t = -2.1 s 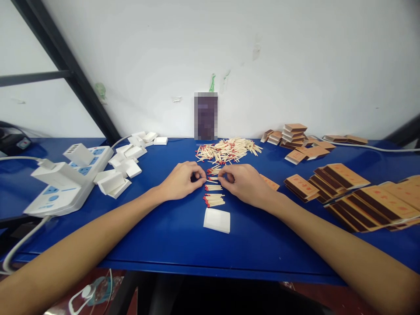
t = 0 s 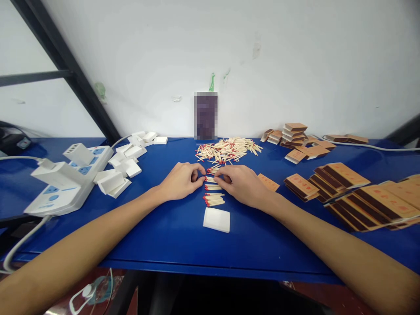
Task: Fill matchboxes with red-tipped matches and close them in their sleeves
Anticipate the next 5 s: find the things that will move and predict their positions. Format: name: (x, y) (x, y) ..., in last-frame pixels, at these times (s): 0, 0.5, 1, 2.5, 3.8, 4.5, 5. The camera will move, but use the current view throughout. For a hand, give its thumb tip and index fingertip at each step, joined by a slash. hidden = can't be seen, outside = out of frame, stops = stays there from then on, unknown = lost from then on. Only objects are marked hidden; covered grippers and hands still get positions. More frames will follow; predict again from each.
left hand: (203, 179)/(205, 178) (202, 177)/(205, 178) (203, 176)/(205, 179) (204, 179)/(208, 184) (203, 177)/(210, 174) (203, 177)/(210, 176) (203, 176)/(210, 171)
right hand: (218, 177)/(216, 181) (216, 178)/(216, 182) (216, 179)/(217, 184) (221, 172)/(216, 170) (220, 174)/(217, 176) (219, 174)/(216, 176) (223, 173)/(218, 171)

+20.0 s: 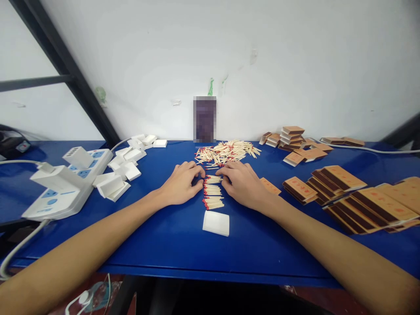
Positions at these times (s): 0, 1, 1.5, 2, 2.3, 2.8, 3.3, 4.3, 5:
left hand: (202, 181)/(203, 180) (203, 179)/(203, 180) (200, 177)/(204, 178) (201, 177)/(203, 178) (201, 177)/(203, 180) (201, 178)/(204, 180) (201, 178)/(209, 178) (203, 177)/(211, 172) (195, 171)/(199, 162)
right hand: (224, 176)/(217, 177) (215, 177)/(216, 177) (215, 177)/(216, 177) (214, 177)/(216, 177) (216, 175)/(216, 177) (217, 177)/(215, 177) (223, 173)/(220, 175) stops

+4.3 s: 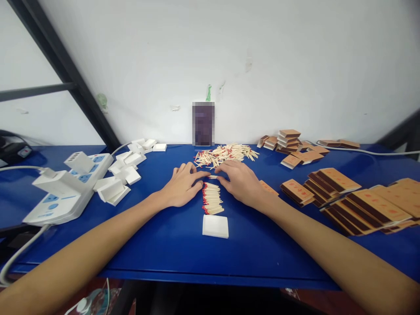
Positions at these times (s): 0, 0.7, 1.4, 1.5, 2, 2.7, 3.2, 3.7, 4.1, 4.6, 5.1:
red-tipped match: hidden hidden (202, 171) (202, 171) (202, 169) (202, 168) (201, 167) (207, 166) (210, 163) (209, 170) (212, 174)
left hand: (202, 181)/(210, 175) (194, 175)/(198, 165) (197, 177)/(203, 170) (197, 177)/(204, 170) (197, 177)/(203, 174) (204, 172)/(202, 169) (198, 168)/(199, 171) (205, 164)/(202, 167) (214, 164)/(211, 166) (200, 171)/(205, 170) (204, 180)/(208, 174)
right hand: (220, 176)/(215, 174) (219, 177)/(213, 178) (230, 168)/(226, 166) (230, 170)/(226, 168) (234, 171)/(233, 174) (226, 172)/(224, 175) (226, 178)/(224, 180) (221, 173)/(212, 172) (212, 164)/(210, 164) (218, 174)/(215, 177) (221, 175)/(213, 175)

